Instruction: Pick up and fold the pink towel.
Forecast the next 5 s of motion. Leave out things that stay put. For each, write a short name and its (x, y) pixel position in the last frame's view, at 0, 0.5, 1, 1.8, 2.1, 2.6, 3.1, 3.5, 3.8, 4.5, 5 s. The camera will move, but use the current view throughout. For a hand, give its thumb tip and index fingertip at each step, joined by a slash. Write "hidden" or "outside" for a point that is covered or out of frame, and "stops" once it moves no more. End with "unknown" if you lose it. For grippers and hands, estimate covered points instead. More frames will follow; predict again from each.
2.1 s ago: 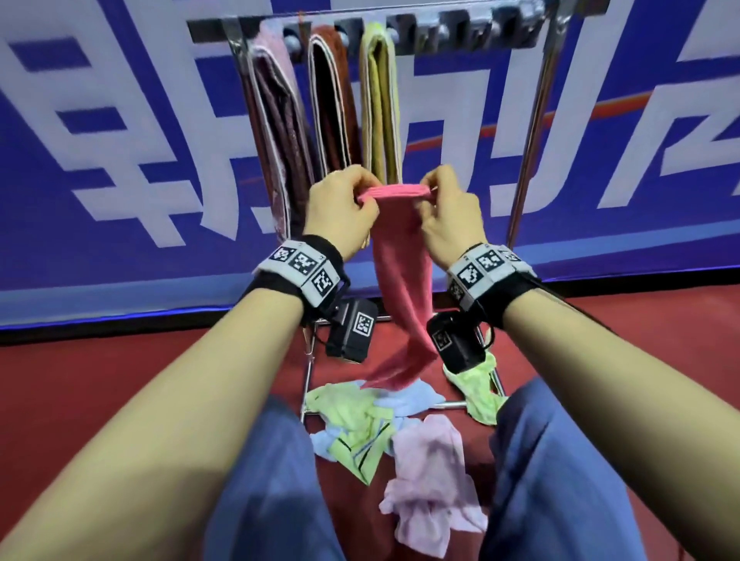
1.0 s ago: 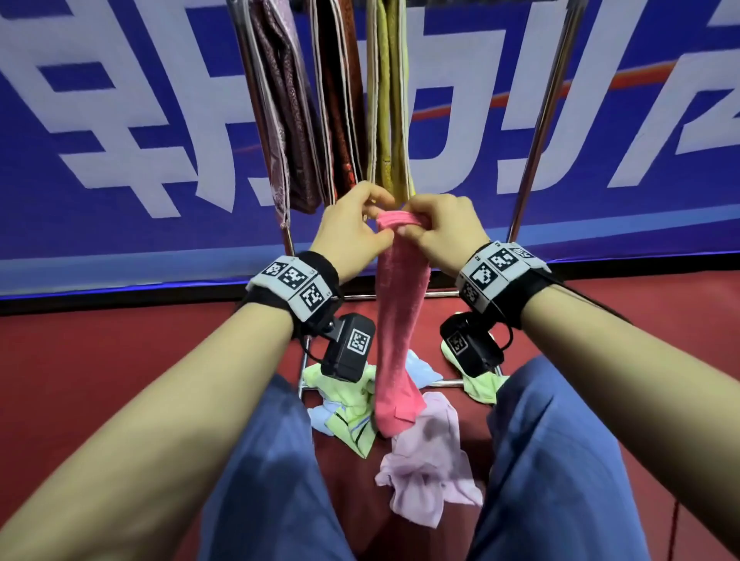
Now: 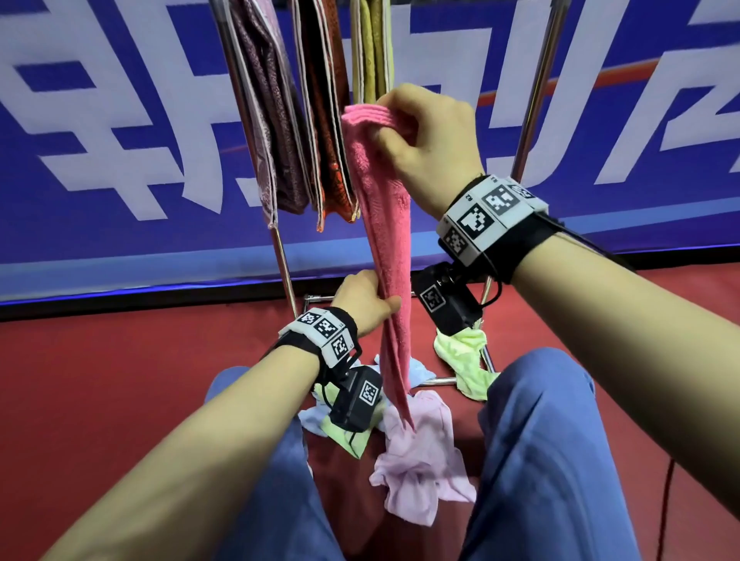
bright pink towel: (391, 243) (403, 339) (408, 313) (415, 338) (402, 345) (403, 340) (417, 353) (386, 320) (394, 305) (392, 274) (405, 272)
left hand: (400, 299)/(389, 296) (385, 271)/(384, 267) (379, 276)/(382, 288) (399, 292)/(402, 281) (388, 296)/(402, 278) (391, 296)/(392, 286) (386, 303)/(397, 293) (383, 284)/(380, 280) (386, 291)/(386, 264) (398, 279)/(376, 266) (388, 260)/(370, 242)
right hand: (381, 126)/(375, 122) (417, 251)/(410, 239) (407, 280)/(404, 277) (408, 270)/(416, 262) (398, 286)/(412, 284) (404, 283)/(403, 279) (399, 282)/(400, 279) (404, 300)/(398, 282) (399, 303)/(410, 299) (388, 304)/(416, 312) (411, 287)/(426, 289)

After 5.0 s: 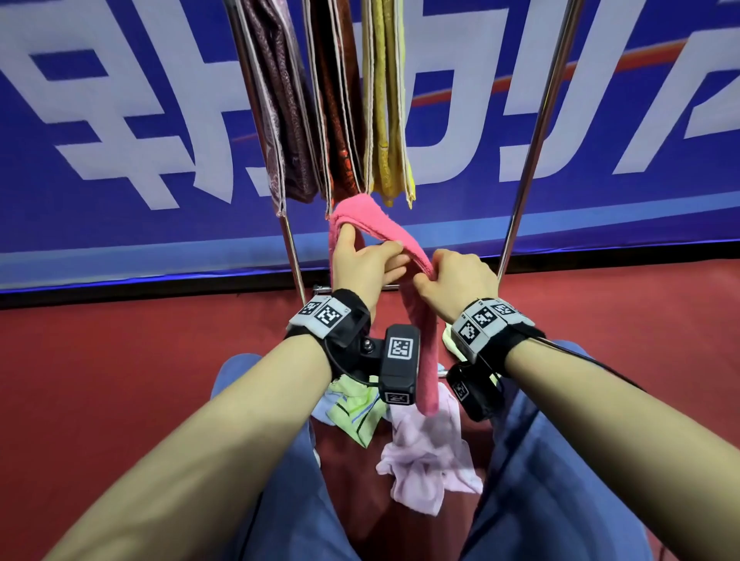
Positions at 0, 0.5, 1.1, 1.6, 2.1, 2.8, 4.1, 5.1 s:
bright pink towel: (414, 260) (425, 333) (424, 355) (421, 340) (419, 323) (402, 333) (411, 349) (390, 322)
left hand: (397, 248)/(378, 229) (406, 285)/(411, 280) (440, 327)/(440, 317) (402, 298)/(402, 299) (404, 305)/(414, 283) (399, 301)/(399, 287) (403, 314)/(415, 295) (401, 291)/(397, 280)
right hand: (420, 276)/(435, 279) (413, 268)/(425, 258) (411, 260)/(420, 253) (413, 278)/(417, 278) (418, 284)/(419, 282) (400, 315)/(408, 288) (414, 300)/(415, 277) (410, 336)/(406, 315)

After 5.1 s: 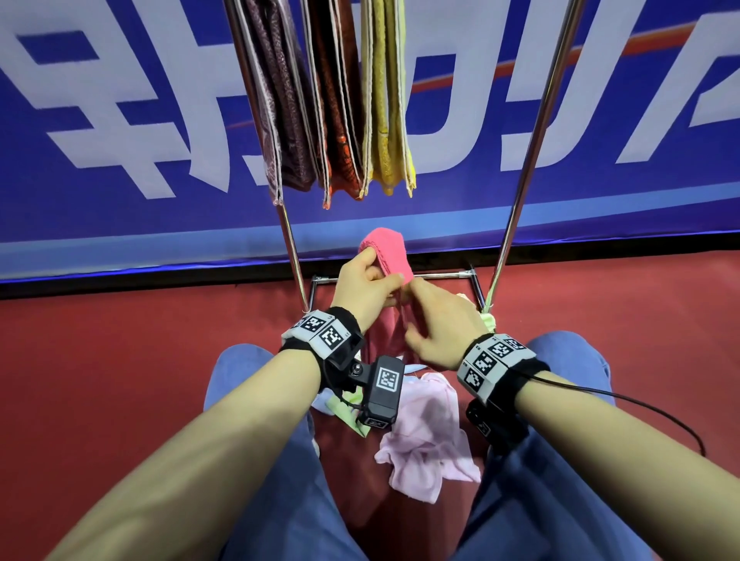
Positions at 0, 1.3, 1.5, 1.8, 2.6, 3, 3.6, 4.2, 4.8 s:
bright pink towel: (388, 312) (371, 260) (367, 262) (370, 254) (416, 309) (421, 279) (454, 182) (445, 232) (445, 200)
left hand: (400, 281)/(396, 270) (376, 272)/(356, 241) (369, 268)/(343, 237) (388, 279)/(358, 241) (404, 274)/(401, 254) (399, 233)/(388, 210) (427, 122)/(440, 110) (477, 80)/(494, 67) (471, 19)/(484, 3)
right hand: (409, 326)/(406, 305) (410, 324)/(417, 310) (416, 318)/(419, 306) (404, 272)/(413, 274) (410, 234)/(421, 215) (440, 190)/(451, 180) (503, 172)/(518, 142) (478, 123)/(491, 117) (474, 45)/(492, 33)

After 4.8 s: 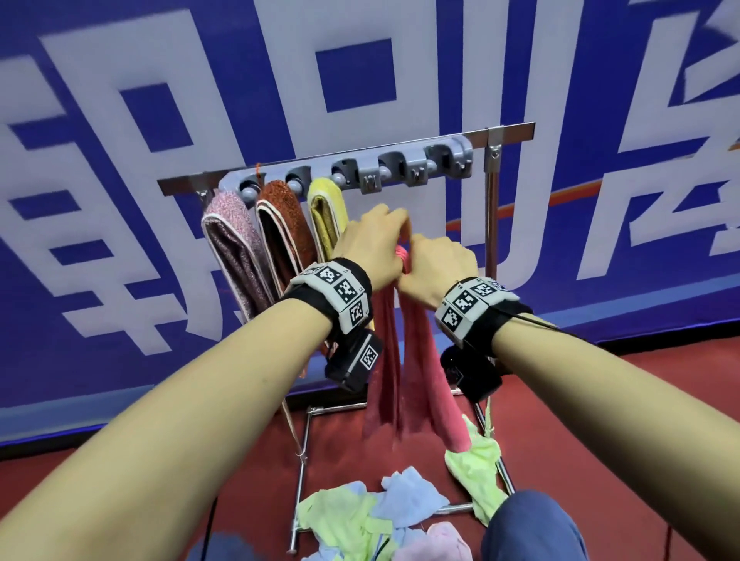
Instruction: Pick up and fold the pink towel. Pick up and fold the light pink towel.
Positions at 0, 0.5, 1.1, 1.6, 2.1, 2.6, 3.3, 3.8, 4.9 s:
bright pink towel: (410, 359) (394, 220) (368, 224) (363, 239) (342, 408) stops
light pink towel: (435, 544) (435, 544) (435, 544) (435, 544) (435, 544) (435, 544) (417, 546) (412, 540) (368, 489)
left hand: (392, 251)/(402, 236) (357, 165)/(358, 146) (366, 198)/(370, 176) (394, 331)/(385, 317) (394, 476)/(400, 478) (395, 536)/(397, 538) outside/(395, 548) (412, 552)/(400, 555) (397, 434)/(379, 413)
right hand: (400, 265)/(415, 251) (384, 166)/(393, 144) (381, 197)/(380, 173) (395, 306)/(403, 304) (464, 464)/(467, 461) (450, 535)/(445, 525) (426, 556)/(430, 548) (413, 539)/(423, 542) (404, 341)/(413, 355)

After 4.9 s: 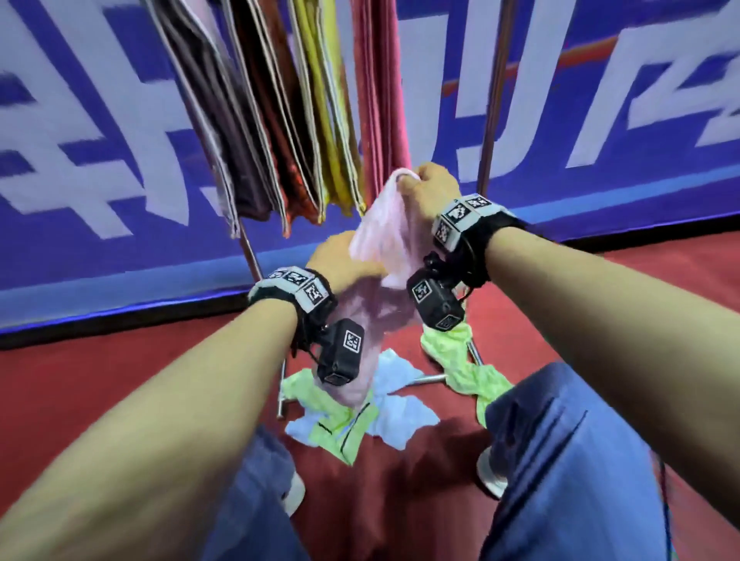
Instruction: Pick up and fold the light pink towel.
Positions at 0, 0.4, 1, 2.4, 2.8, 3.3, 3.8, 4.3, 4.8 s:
light pink towel: (376, 283) (364, 279) (359, 351) (392, 362) (388, 359) (362, 383) (384, 332) (367, 342) (349, 329)
left hand: (394, 270)/(373, 260) (364, 248)/(351, 204) (381, 246)/(358, 269) (365, 256)/(368, 270) (353, 231)/(349, 223) (260, 299)/(271, 301) (296, 298)/(309, 295) (277, 277)/(279, 274) (314, 323)/(314, 328)
right hand: (403, 179)/(414, 190) (381, 164)/(378, 178) (380, 272)/(373, 267) (385, 254)/(382, 255) (394, 296)/(399, 292) (439, 300)/(444, 314) (434, 285)/(435, 275) (445, 235)/(444, 237) (406, 302)/(404, 304)

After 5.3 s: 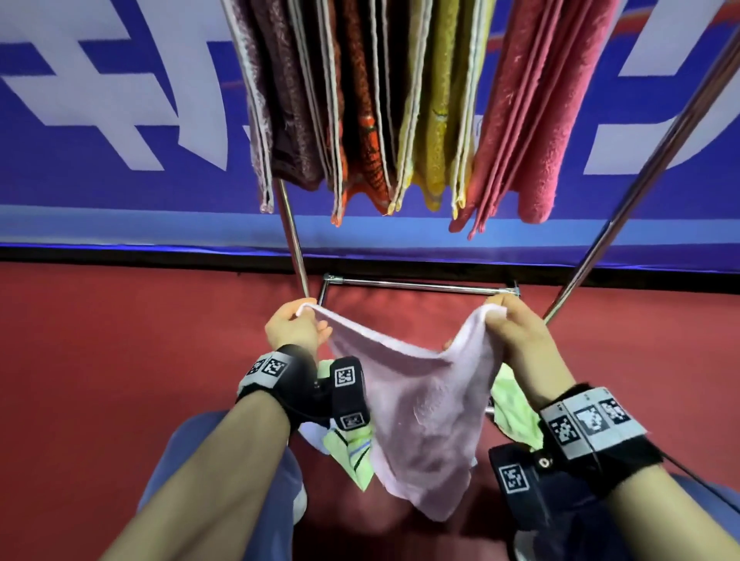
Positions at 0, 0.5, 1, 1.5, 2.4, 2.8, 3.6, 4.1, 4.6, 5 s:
light pink towel: (422, 405) (414, 426) (422, 427) (421, 427) (433, 416) (439, 417) (436, 421) (432, 423) (428, 423) (416, 436)
left hand: (306, 313)/(314, 302) (382, 323)/(388, 316) (414, 335)/(426, 348) (421, 343)/(427, 347) (395, 359)/(398, 349) (405, 376)/(419, 347) (428, 388)/(404, 383) (398, 383)/(427, 341) (412, 378)/(430, 346) (411, 384)/(426, 349)
right hand: (484, 311)/(485, 324) (424, 358)/(421, 359) (418, 353)/(428, 347) (423, 352)/(437, 347) (487, 323)/(493, 324) (495, 322)/(502, 324) (497, 327)/(501, 332) (483, 328)/(490, 333) (460, 344)/(463, 338) (429, 378)/(430, 367)

